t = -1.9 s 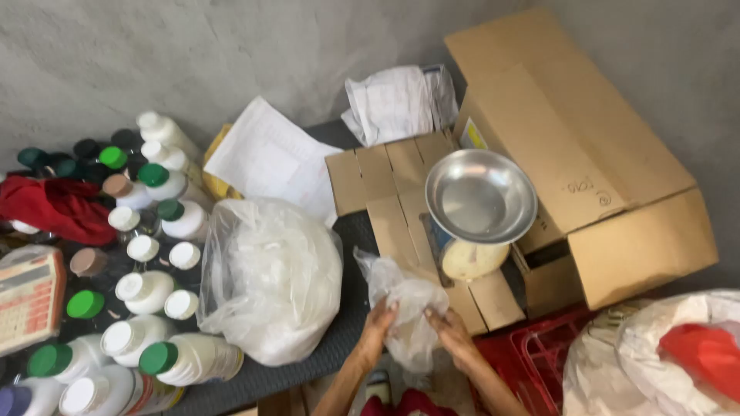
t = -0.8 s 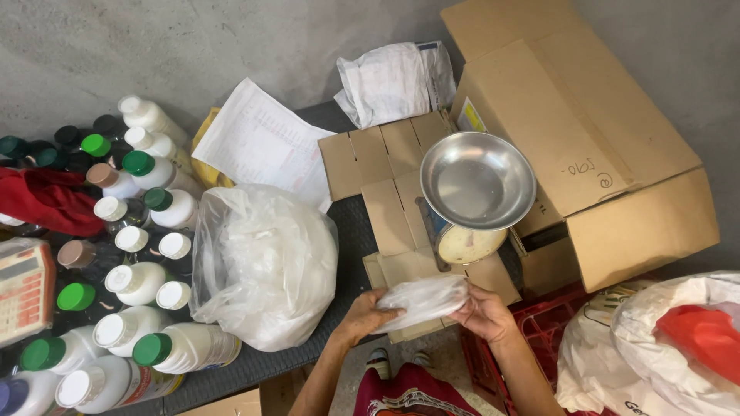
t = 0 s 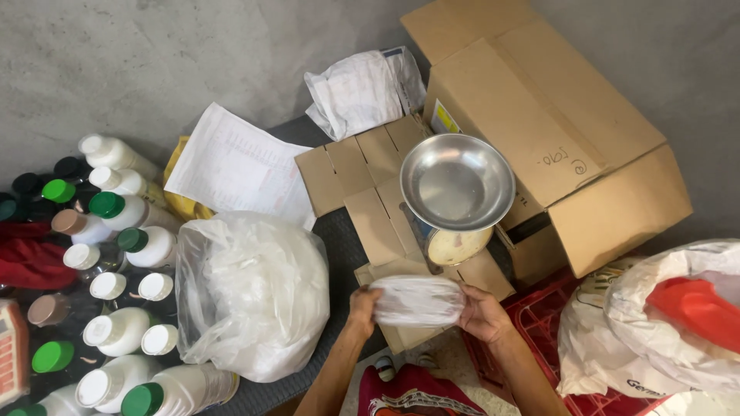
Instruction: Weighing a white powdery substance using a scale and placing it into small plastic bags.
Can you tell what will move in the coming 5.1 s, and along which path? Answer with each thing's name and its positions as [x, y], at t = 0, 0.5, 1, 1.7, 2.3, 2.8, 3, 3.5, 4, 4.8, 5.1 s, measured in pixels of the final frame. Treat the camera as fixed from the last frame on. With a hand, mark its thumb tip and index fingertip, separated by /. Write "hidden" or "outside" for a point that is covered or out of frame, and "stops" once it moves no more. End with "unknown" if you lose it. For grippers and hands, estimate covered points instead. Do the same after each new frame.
small clear plastic bag: [417, 300] [430, 289] [438, 285] [476, 283] [486, 279] [484, 282] [475, 285] [569, 327] [593, 366] [571, 335] [585, 332]
red plastic scoop: [698, 312] [698, 312] [698, 312] [698, 312] [698, 312] [698, 312] [698, 312] [707, 300] [682, 326] [700, 351] [693, 347]
left hand: [382, 290]/[382, 287] [396, 312]/[420, 287] [416, 302]/[416, 260] [447, 303]/[448, 258] [467, 303]/[478, 290] [460, 285]/[467, 269] [457, 291]/[435, 264] [553, 295]/[571, 288] [603, 323]/[657, 310] [608, 309]/[656, 313] [611, 305]/[655, 309]
right hand: [462, 285]/[448, 282] [445, 306]/[455, 271] [456, 294]/[457, 272] [509, 294]/[492, 264] [505, 301]/[495, 284] [512, 295]/[505, 284] [504, 303]/[503, 280] outside [726, 329]/[724, 323] [725, 346]/[724, 348] [729, 344]/[722, 345]

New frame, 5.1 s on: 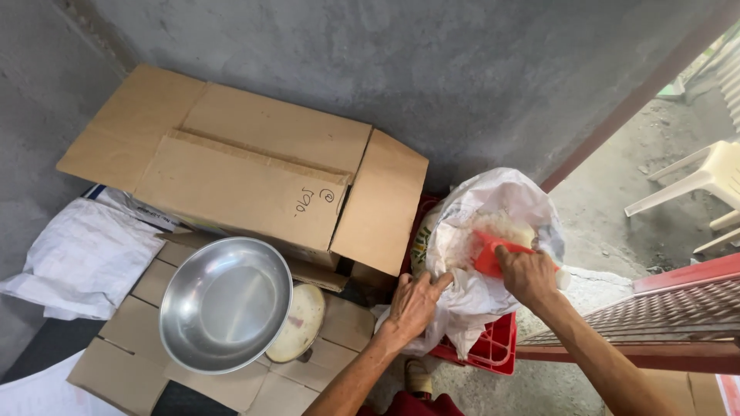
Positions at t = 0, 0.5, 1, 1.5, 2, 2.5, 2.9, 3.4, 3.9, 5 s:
small clear plastic bag: [423, 335] [422, 334] [421, 332] [434, 269] [410, 220] [421, 242] [461, 199] [497, 221] [457, 259] [451, 255]
red plastic scoop: [499, 257] [477, 252] [469, 247] [498, 265] [481, 259] [464, 245] [544, 272] [501, 265] [500, 261] [528, 242]
left hand: [424, 294]/[449, 275] [426, 295]/[449, 275] [419, 300]/[445, 270] [412, 244]/[414, 229] [374, 211]/[365, 189] [405, 220]/[398, 192] [444, 185]/[436, 166] [479, 223]/[482, 199] [433, 244]/[436, 244] [416, 241]/[425, 243]
right hand: [505, 255]/[504, 257] [477, 260]/[488, 248] [469, 251]/[482, 247] [504, 280]/[522, 277] [485, 275]/[504, 275] [470, 259]/[489, 252] [556, 299]/[578, 305] [508, 285]/[522, 289] [504, 264]/[504, 259] [541, 258]/[559, 257]

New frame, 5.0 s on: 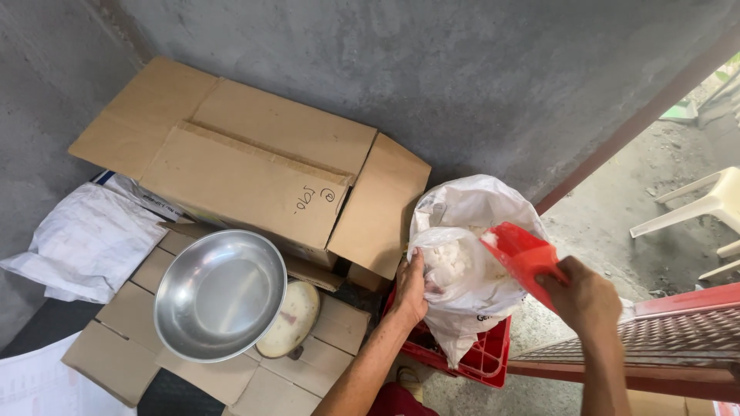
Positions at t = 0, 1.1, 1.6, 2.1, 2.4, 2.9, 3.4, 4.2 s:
small clear plastic bag: [449, 265] [443, 263] [476, 244] [391, 235] [195, 270] [175, 291] [170, 291] [208, 288]
red plastic scoop: [526, 258] [513, 251] [487, 256] stops
left hand: [415, 248]/[424, 251] [407, 252]/[418, 255] [443, 233]/[455, 239] [324, 228]/[342, 216] [99, 294]/[123, 268] [118, 314]/[127, 299] [129, 310]/[147, 304] [137, 327]/[156, 314]
right hand: [537, 274]/[556, 274] [475, 236]/[476, 224] [512, 216]/[506, 211] [446, 185]/[432, 179] [258, 202]/[244, 190] [205, 234]/[199, 237] [181, 232]/[183, 232] [251, 218]/[241, 223]

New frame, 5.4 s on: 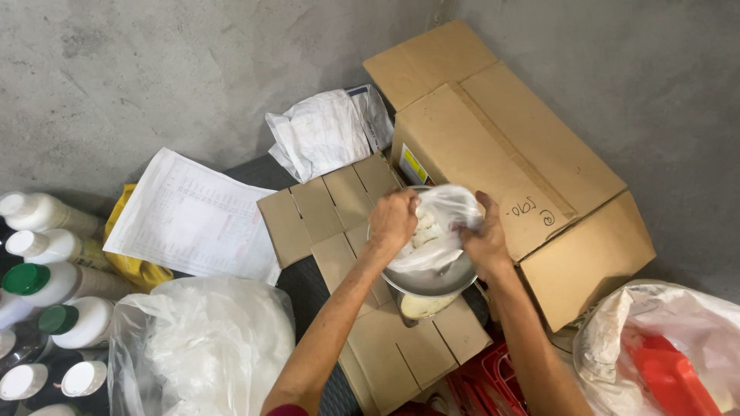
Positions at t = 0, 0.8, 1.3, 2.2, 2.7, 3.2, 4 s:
red plastic scoop: [671, 376] [671, 376] [671, 376] [671, 376] [671, 376] [671, 376] [668, 354]
left hand: [412, 205]/[415, 201] [422, 182]/[417, 183] [408, 245]/[376, 227] [385, 244]/[379, 214] [385, 232]/[381, 214] [401, 218]/[396, 210] [635, 349]/[646, 325]
right hand: [461, 229]/[484, 190] [490, 223]/[494, 187] [466, 213]/[490, 187] [477, 189]/[473, 193] [475, 197]/[468, 200] [456, 272]/[451, 265] [676, 374]/[730, 369]

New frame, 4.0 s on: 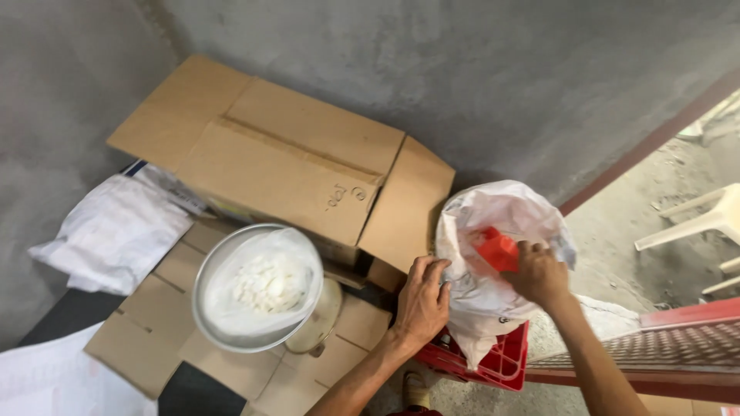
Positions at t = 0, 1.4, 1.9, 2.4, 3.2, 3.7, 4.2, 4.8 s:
red plastic scoop: [502, 252] [522, 247] [499, 242] [480, 247] [521, 268] [518, 270] [513, 270] [541, 256]
left hand: [450, 286]/[447, 262] [479, 210]/[487, 201] [478, 211]/[483, 200] [484, 211]/[479, 201] [475, 215]/[466, 192] [465, 297]/[439, 282] [489, 300]/[480, 292] [476, 310]/[463, 299]
right hand: [500, 273]/[525, 248] [532, 253]/[527, 251] [503, 251]/[503, 245] [478, 253]/[485, 245] [528, 290]/[536, 292] [522, 292]/[532, 295] [512, 290]/[524, 291] [547, 284]/[551, 281]

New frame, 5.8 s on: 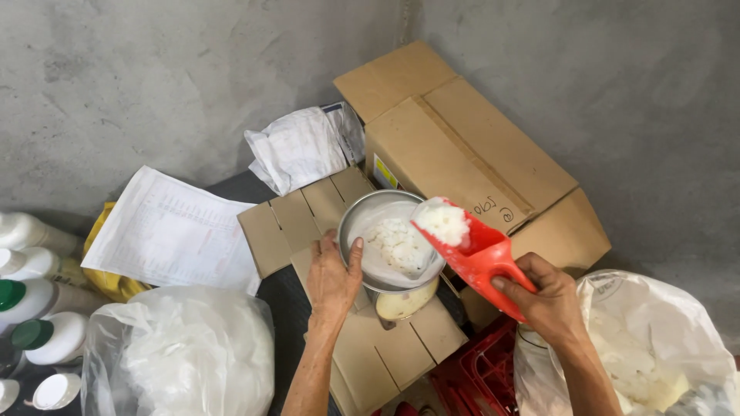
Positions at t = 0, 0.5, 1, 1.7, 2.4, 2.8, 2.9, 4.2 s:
red plastic scoop: [476, 254] [426, 244] [415, 217] [435, 220] [415, 223] [450, 233] [473, 242] [657, 370]
left hand: [358, 241]/[335, 232] [356, 235]/[351, 233] [364, 242]/[348, 223] [362, 246]/[346, 221] [359, 243]/[341, 220] [365, 244]/[345, 215] [376, 242]/[353, 211] [586, 361]/[562, 330]
right hand: [497, 279]/[503, 277] [440, 258]/[448, 243] [430, 229]/[422, 228] [456, 229]/[443, 222] [438, 244]/[424, 242] [485, 248]/[468, 238] [504, 264]/[505, 248] [683, 380]/[667, 381]

